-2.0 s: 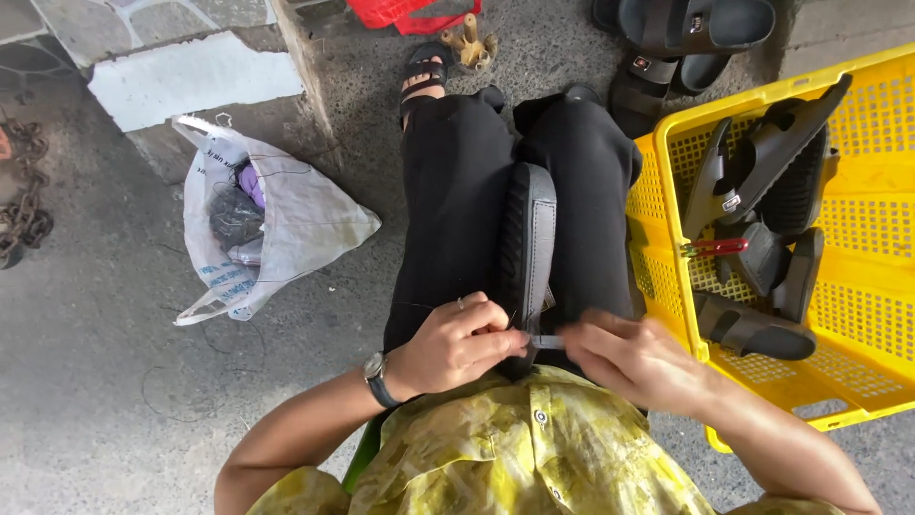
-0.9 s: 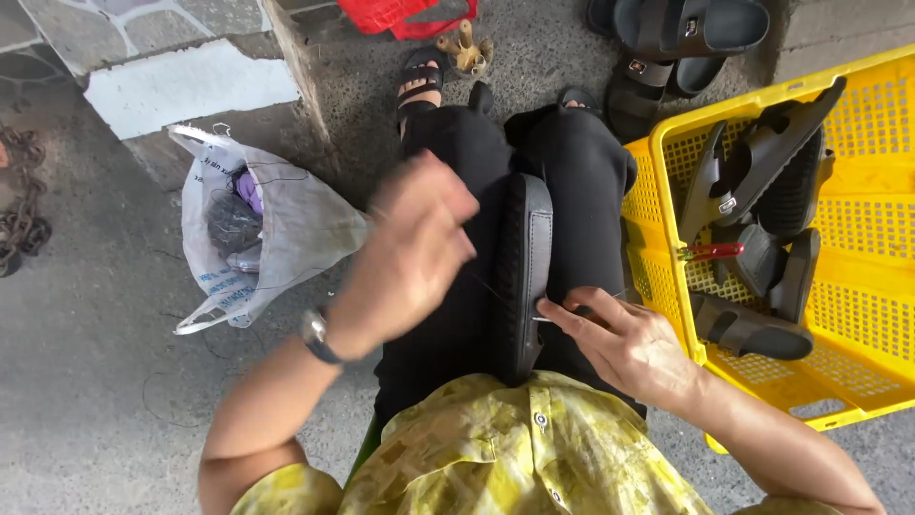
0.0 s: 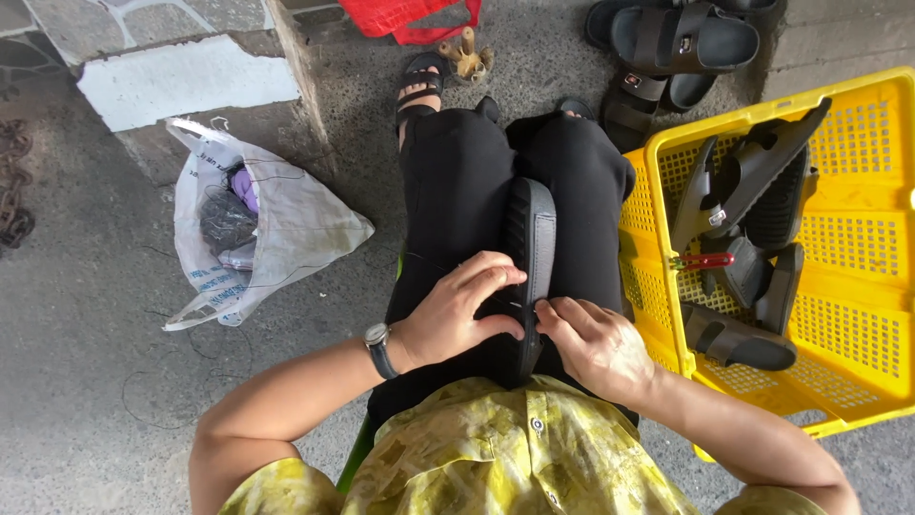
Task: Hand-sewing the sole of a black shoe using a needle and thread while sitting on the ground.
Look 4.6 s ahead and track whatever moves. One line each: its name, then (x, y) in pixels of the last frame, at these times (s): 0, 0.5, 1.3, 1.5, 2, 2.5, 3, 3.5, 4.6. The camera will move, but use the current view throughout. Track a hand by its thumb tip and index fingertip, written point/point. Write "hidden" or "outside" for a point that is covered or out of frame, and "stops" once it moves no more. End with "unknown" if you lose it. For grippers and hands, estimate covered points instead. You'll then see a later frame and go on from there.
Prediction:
wooden-handled sewing awl: (550, 315) (532, 307) (548, 314) (549, 316) (524, 307) (580, 337) (580, 337) (580, 337) (526, 306)
left hand: (528, 334)/(522, 282) (514, 325)/(512, 308) (517, 329)/(514, 277) (520, 336)/(514, 280) (530, 336)/(525, 281) (386, 292)/(393, 291) (390, 278)/(400, 289) (375, 258)/(376, 260) (510, 324)/(499, 296)
right hand: (557, 323)/(531, 304) (558, 328)/(545, 305) (583, 318)/(540, 301) (585, 320)/(542, 304) (551, 322)/(538, 309) (633, 312)/(634, 309) (634, 288)/(626, 288) (625, 297)/(616, 294) (551, 322)/(538, 301)

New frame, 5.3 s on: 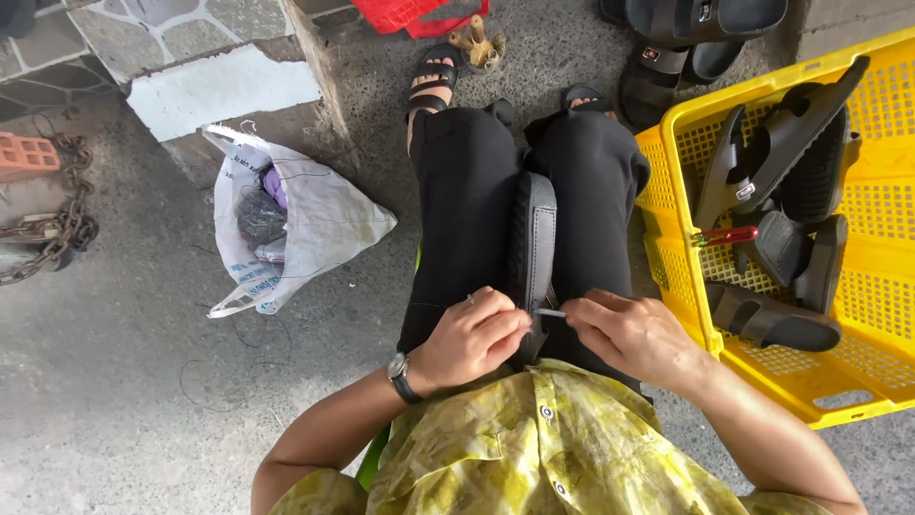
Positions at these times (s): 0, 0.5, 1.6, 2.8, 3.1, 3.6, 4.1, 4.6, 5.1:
black sandal: (533, 257) (533, 260) (527, 272) (531, 259) (528, 263) (529, 260) (527, 262) (527, 268) (523, 281)
wooden-handled sewing awl: (555, 313) (556, 315) (549, 311) (537, 299) (527, 298) (552, 313) (560, 309) (574, 322) (587, 335)
black sewing thread: (518, 310) (518, 309) (484, 263) (503, 295) (506, 301) (523, 315) (534, 326) (521, 307) (506, 286)
left hand: (528, 322)/(529, 320) (519, 324)/(521, 322) (466, 203)/(465, 226) (510, 329)/(513, 329) (508, 316)/(503, 290) (531, 324)/(534, 328) (525, 327)/(516, 325) (516, 324)/(498, 300) (497, 217)/(512, 254)
right hand: (579, 327)/(567, 327) (581, 326)/(567, 317) (563, 326)/(547, 300) (549, 317)/(537, 302) (557, 319)/(543, 297) (576, 330)/(554, 314) (592, 319)/(577, 317) (781, 289)/(766, 240) (564, 336)/(552, 325)

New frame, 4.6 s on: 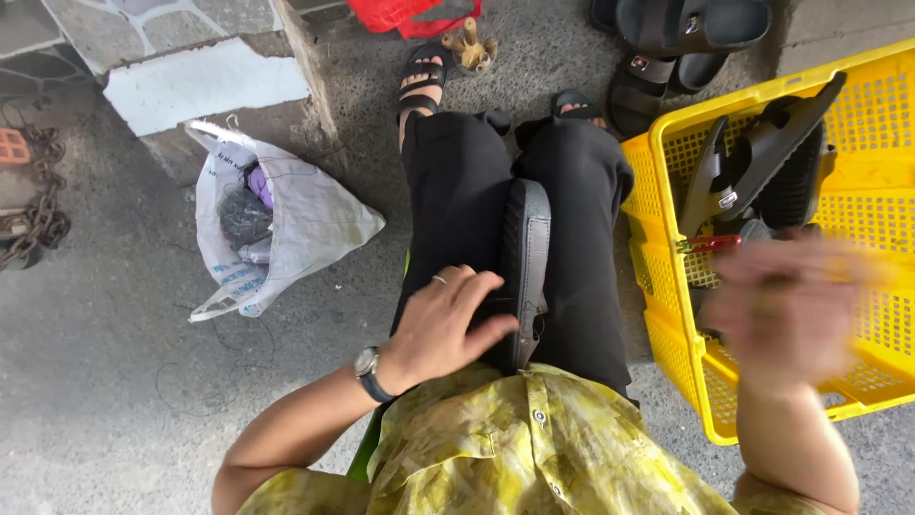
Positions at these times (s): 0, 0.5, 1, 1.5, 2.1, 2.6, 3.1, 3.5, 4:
wooden-handled sewing awl: (570, 323) (583, 336) (544, 298) (541, 298) (523, 291) (560, 343) (571, 341) (580, 339) (591, 336)
black sewing thread: (521, 308) (508, 286) hidden hidden (512, 289) (563, 309) (573, 318) hidden hidden
left hand: (515, 325)/(496, 300) (500, 216)/(513, 253) (516, 305)/(515, 244) (521, 325)/(520, 256) (508, 305)/(510, 289) (531, 314)/(544, 315) (531, 329)/(521, 329) (533, 333)/(525, 328) (514, 267)/(531, 293)
right hand: (779, 293)/(765, 244) (561, 337)/(549, 325) (575, 308)/(537, 288) (569, 316)/(537, 293) (549, 312)/(542, 295) (604, 341)/(568, 327) (639, 315)/(621, 309) (662, 324)/(635, 306) (570, 338)/(556, 327)

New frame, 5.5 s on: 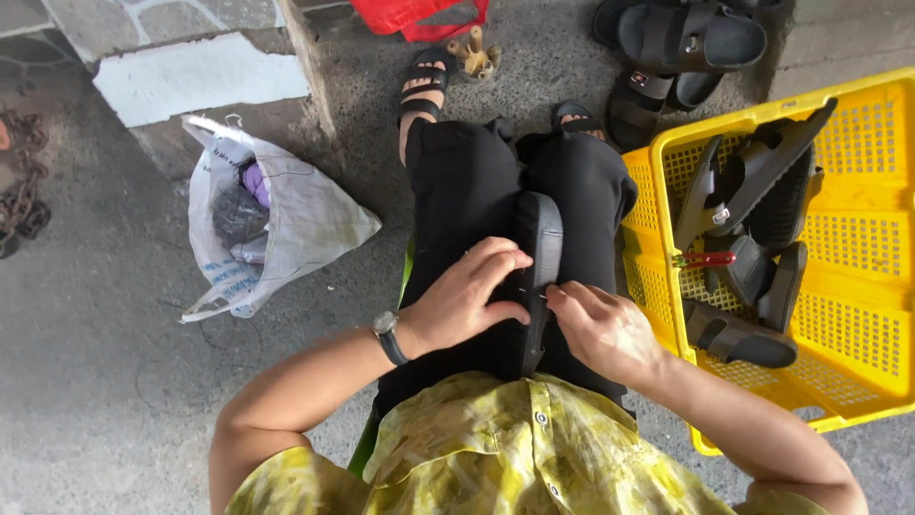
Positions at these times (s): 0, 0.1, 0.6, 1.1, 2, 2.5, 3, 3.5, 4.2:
wooden-handled sewing awl: (548, 298) (550, 298) (571, 309) (532, 283) (564, 311) (561, 325) (591, 337) (567, 295) (548, 290)
black sewing thread: hidden hidden hidden hidden (541, 306) (530, 306) (608, 280) (506, 251) hidden
left hand: (531, 316)/(529, 265) (533, 318)/(529, 268) (529, 318)/(526, 265) (519, 321)/(517, 325) (552, 326)/(544, 329) (549, 334)/(536, 332) (526, 298)/(535, 314) (496, 169)/(486, 183) (533, 313)/(532, 248)
right hand: (559, 307)/(540, 289) (563, 309)/(541, 287) (572, 314)/(542, 289) (575, 303)/(547, 281) (592, 327)/(577, 319) (592, 336)/(576, 328) (580, 337)/(566, 314) (580, 307)/(559, 280) (570, 304)/(547, 285)

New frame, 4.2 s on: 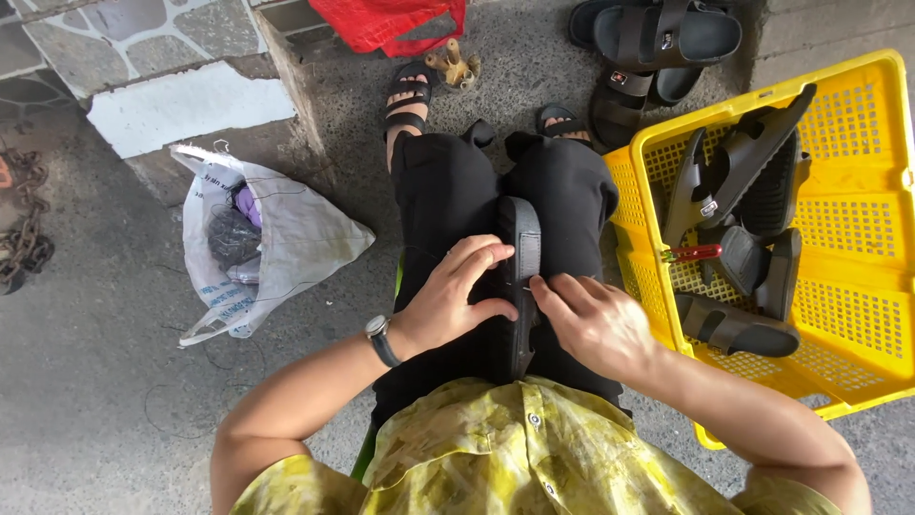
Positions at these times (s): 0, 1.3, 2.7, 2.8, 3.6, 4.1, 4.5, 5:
black sandal: (519, 283) (522, 277) (523, 292) (523, 292) (519, 284) (520, 283) (522, 279) (483, 269)
wooden-handled sewing awl: (532, 290) (547, 302) (595, 326) (583, 308) (548, 288) (520, 285) (521, 280) hidden
black sewing thread: hidden (514, 307) (523, 288) (505, 249) hidden hidden hidden hidden
left hand: (519, 314)/(513, 250) (532, 319)/(530, 322) (506, 224)/(529, 247) (492, 170)/(518, 203) (514, 314)/(509, 254) (514, 320)/(482, 301) (503, 290)/(499, 268) (483, 296)/(502, 281)
right hand: (554, 304)/(530, 286) (573, 321)/(554, 313) (567, 320)/(553, 311) (560, 311)/(547, 301) (574, 299)/(537, 278) (537, 304)/(530, 283) (540, 304)/(535, 279) (573, 334)/(537, 313)

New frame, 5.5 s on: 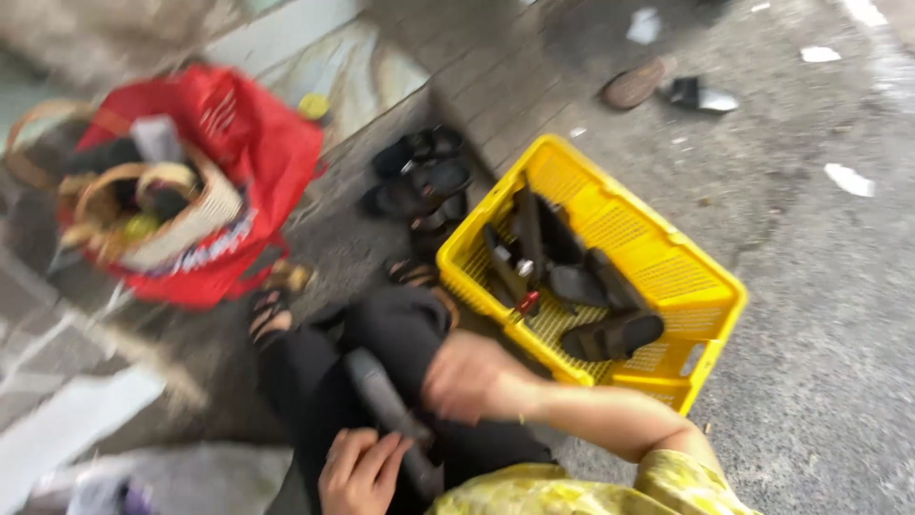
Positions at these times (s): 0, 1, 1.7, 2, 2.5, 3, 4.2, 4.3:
wooden-handled sewing awl: hidden (412, 380) (404, 391) (402, 381) (402, 388) (394, 401) (411, 387) (411, 389)
left hand: (404, 443)/(399, 438) (394, 418)/(369, 423) (287, 346)/(296, 360) (385, 422)/(350, 374) (390, 425)/(355, 377) (399, 424)/(362, 376) (398, 424)/(358, 379) (394, 426)/(356, 381)
right hand: (444, 385)/(437, 388) (431, 392)/(401, 354) (415, 393)/(393, 379) (416, 382)/(383, 385) (418, 383)/(388, 385) (409, 400)/(384, 399) (421, 397)/(393, 395) (422, 395)/(392, 395)

